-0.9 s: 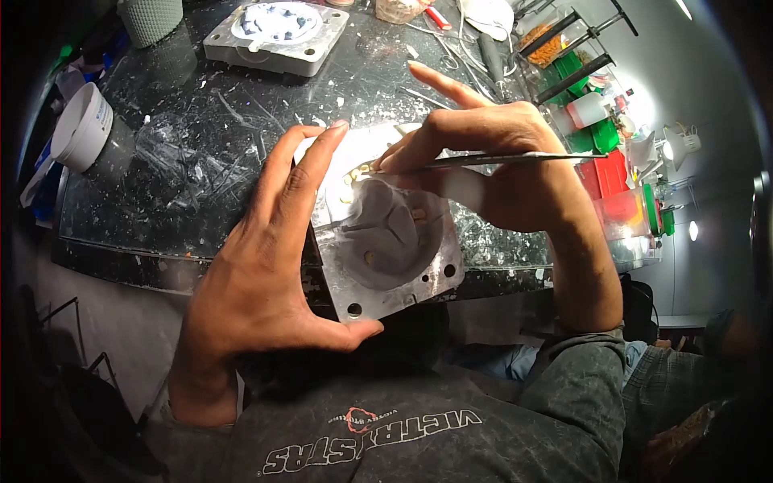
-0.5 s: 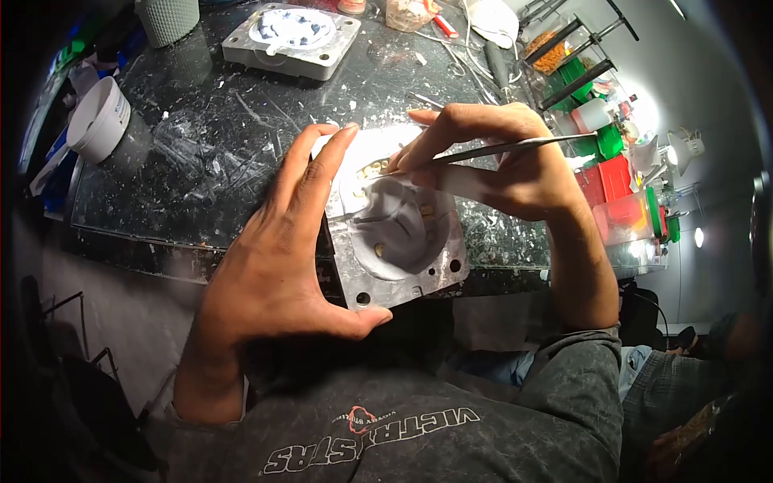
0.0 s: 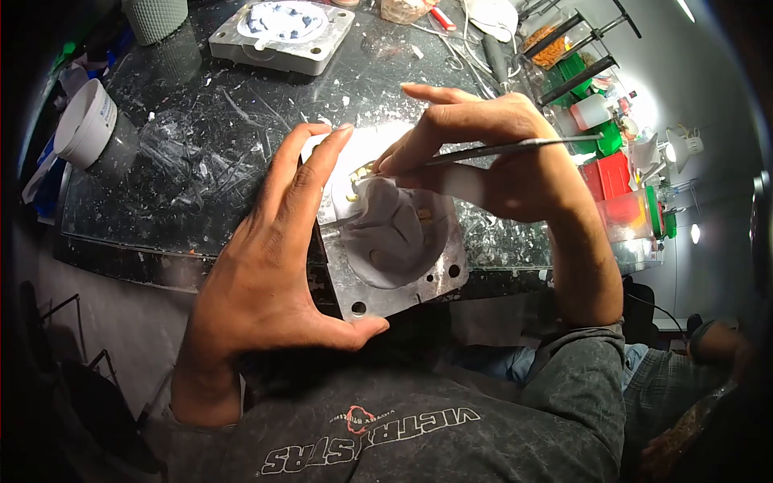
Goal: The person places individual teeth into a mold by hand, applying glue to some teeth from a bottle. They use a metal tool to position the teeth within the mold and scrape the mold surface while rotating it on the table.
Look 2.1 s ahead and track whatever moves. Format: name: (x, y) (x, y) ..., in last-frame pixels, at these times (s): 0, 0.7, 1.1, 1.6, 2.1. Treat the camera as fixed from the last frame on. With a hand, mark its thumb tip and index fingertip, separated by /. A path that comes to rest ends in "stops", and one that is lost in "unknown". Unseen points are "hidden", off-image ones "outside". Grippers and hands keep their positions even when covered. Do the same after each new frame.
square metal flask with white plaster mold and yellow teeth: (386, 220) (389, 222) (395, 230) (400, 235) (379, 229)
thin metal dental tool: (486, 152) (480, 155) (493, 170) (552, 261) (500, 207)
left hand: (363, 318)/(345, 130) (362, 318)/(342, 129) (363, 317)/(353, 127) (389, 340)/(330, 130) (390, 348)/(337, 134)
right hand: (405, 179)/(402, 166) (410, 190)/(403, 172) (405, 198)/(400, 181) (495, 242)/(494, 219) (440, 206)/(432, 189)

